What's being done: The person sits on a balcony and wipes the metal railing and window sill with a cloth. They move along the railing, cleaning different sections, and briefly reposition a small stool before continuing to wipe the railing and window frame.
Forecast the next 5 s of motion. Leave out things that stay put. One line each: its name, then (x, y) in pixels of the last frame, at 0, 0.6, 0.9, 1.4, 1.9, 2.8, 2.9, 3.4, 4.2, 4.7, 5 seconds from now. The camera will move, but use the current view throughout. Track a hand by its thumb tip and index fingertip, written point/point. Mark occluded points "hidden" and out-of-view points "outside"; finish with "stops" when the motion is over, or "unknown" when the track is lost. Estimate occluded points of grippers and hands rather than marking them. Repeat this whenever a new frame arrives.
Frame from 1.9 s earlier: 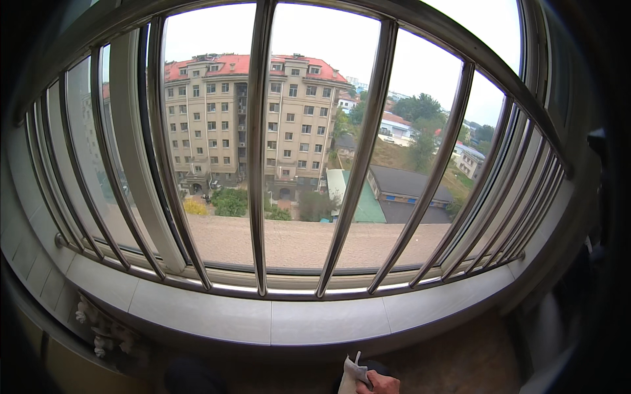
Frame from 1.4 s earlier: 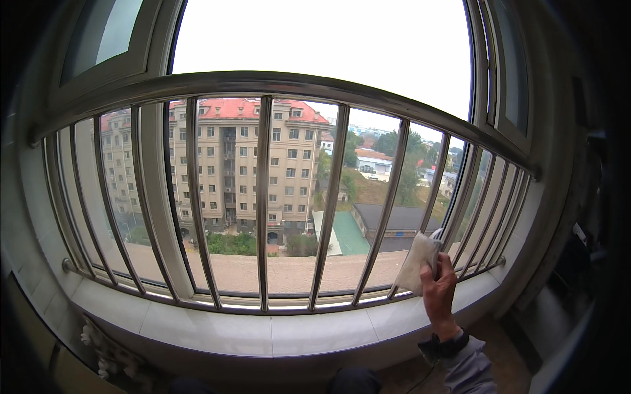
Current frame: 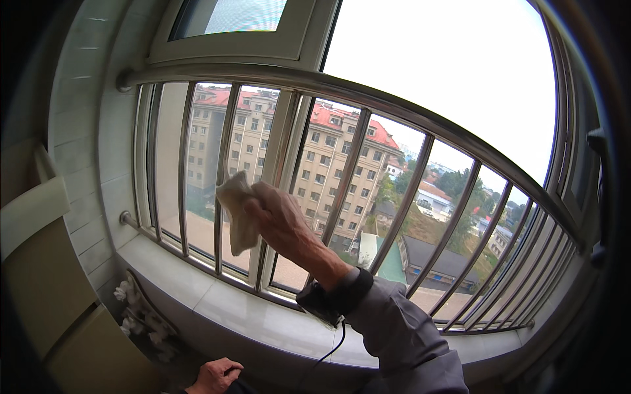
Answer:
small off-white cleaning cloth: (238, 210) (362, 149) (363, 139) (358, 135) (349, 131) (301, 290) (319, 297) (424, 162) (345, 305) (375, 149) (336, 165)
right hand: (250, 201)/(255, 207) (373, 130)/(365, 138) (376, 124)/(367, 124) (367, 133)/(370, 125) (356, 101)/(347, 114) (299, 291)/(305, 293) (325, 290)/(321, 293) (446, 151)/(428, 144) (342, 313)/(351, 310) (376, 141)/(361, 142) (333, 164)/(334, 166)

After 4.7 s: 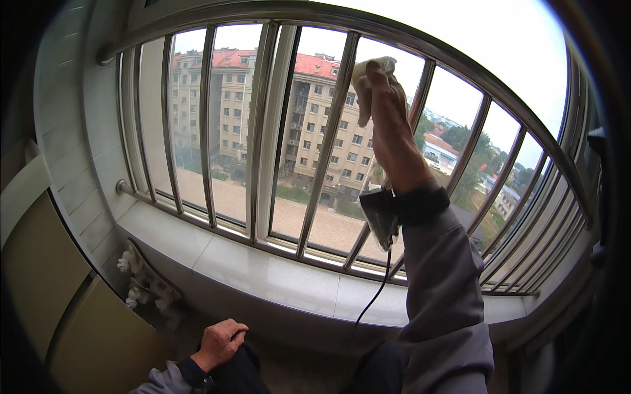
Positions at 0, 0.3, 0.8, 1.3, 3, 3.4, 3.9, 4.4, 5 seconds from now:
small off-white cleaning cloth: (369, 77) (328, 98) (304, 246) (299, 123) (272, 60) (252, 212) (266, 237) (253, 9) (330, 38)
right hand: (369, 67)/(354, 71) (323, 95)/(326, 100) (296, 255)/(307, 249) (305, 111)/(300, 111) (278, 35)/(274, 46) (251, 199)/(264, 201) (265, 235)/(273, 222) (254, 23)/(249, 18) (332, 44)/(332, 29)

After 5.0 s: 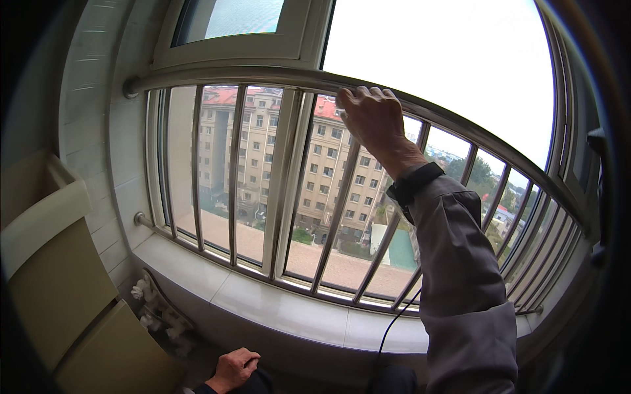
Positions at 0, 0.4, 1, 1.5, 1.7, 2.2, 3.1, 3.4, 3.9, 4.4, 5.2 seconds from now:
small off-white cleaning cloth: (343, 102) (460, 150) (472, 298) (318, 381) (316, 386) (377, 357) (406, 311) (396, 311) (404, 314) (400, 302) (409, 307)
left hand: (258, 360)/(258, 358) (258, 359)/(259, 356) (260, 357)/(262, 355) (315, 389)/(315, 380) (312, 392)/(311, 386) (271, 363)/(271, 358) (244, 348)/(244, 347) (240, 349)/(240, 349) (240, 349)/(241, 349) (242, 349)/(242, 349) (245, 346)/(246, 347)
right hand: (345, 108)/(345, 95) (463, 141)/(470, 136) (481, 298)/(475, 295) (339, 390)/(327, 376) (330, 388)/(320, 379) (383, 358)/(382, 354) (396, 315)/(404, 307) (400, 308)/(395, 310) (412, 310)/(417, 301) (396, 310)/(404, 298) (404, 321)/(408, 307)

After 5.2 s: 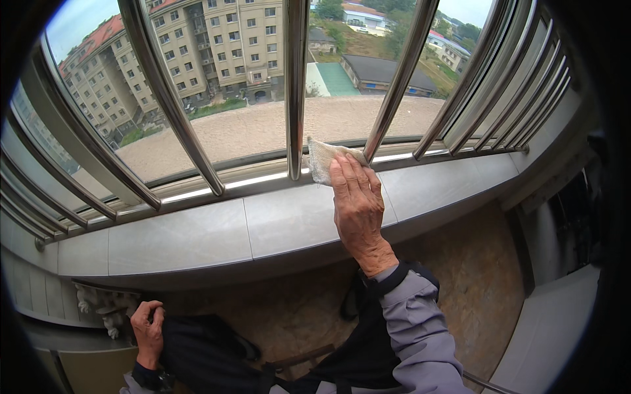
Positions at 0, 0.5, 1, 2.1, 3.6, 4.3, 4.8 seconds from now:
small off-white cleaning cloth: (332, 163) (378, 171) (387, 162) (313, 173) hidden (269, 194) (384, 166)
right hand: (332, 187)/(330, 162) (383, 191)/(385, 168) (381, 182)/(389, 160) (309, 197)/(306, 173) (242, 197)/(243, 184) (288, 210)/(279, 188) (379, 168)/(390, 165)

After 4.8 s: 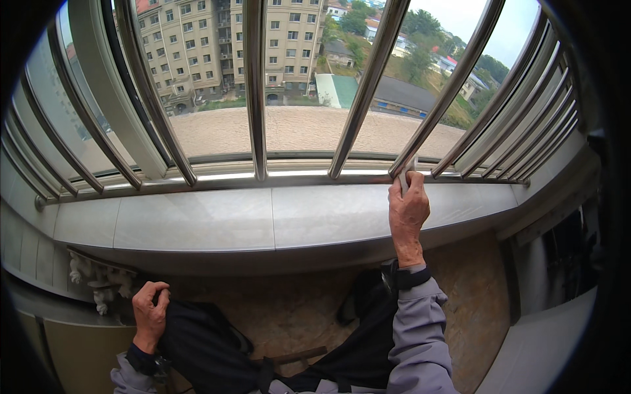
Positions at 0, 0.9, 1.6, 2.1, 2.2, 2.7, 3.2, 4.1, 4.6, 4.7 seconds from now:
small off-white cleaning cloth: (405, 180) (366, 193) (206, 143) (206, 184) (206, 185) (231, 174) (227, 173) (235, 265) (236, 280) (241, 287)
left hand: (165, 290)/(165, 289) (163, 294)/(164, 291) (161, 294)/(162, 291) (161, 295)/(161, 292) (162, 295)/(162, 292) (164, 294)/(164, 290) (163, 294)/(164, 290) (215, 311)/(210, 292) (247, 283)/(237, 271) (240, 280)/(236, 272)
right hand: (400, 181)/(410, 179) (359, 185)/(366, 183) (230, 181)/(224, 173) (216, 182)/(218, 177) (217, 179)/(220, 177) (239, 178)/(237, 166) (243, 185)/(235, 164) (242, 251)/(235, 250) (252, 273)/(228, 265) (251, 278)/(228, 267)

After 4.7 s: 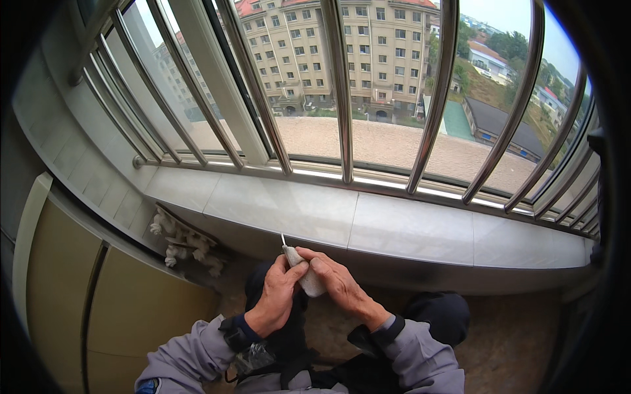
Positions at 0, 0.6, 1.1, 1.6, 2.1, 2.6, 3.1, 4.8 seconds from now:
small off-white cleaning cloth: (304, 270) (262, 172) (277, 185) (250, 182) (277, 186) (210, 172) (233, 176) (199, 176)
left hand: (306, 264)/(305, 257) (258, 167)/(249, 147) (280, 182)/(285, 166) (243, 187)/(242, 177) (270, 178)/(267, 178) (209, 165)/(207, 166) (232, 164)/(236, 157) (192, 164)/(192, 159)
right hand: (315, 263)/(300, 250) (310, 290)/(310, 279) (305, 305)/(301, 295) (311, 310)/(308, 301) (310, 314)/(307, 304) (313, 315)/(310, 305) (312, 317)/(308, 307) (320, 316)/(317, 312)

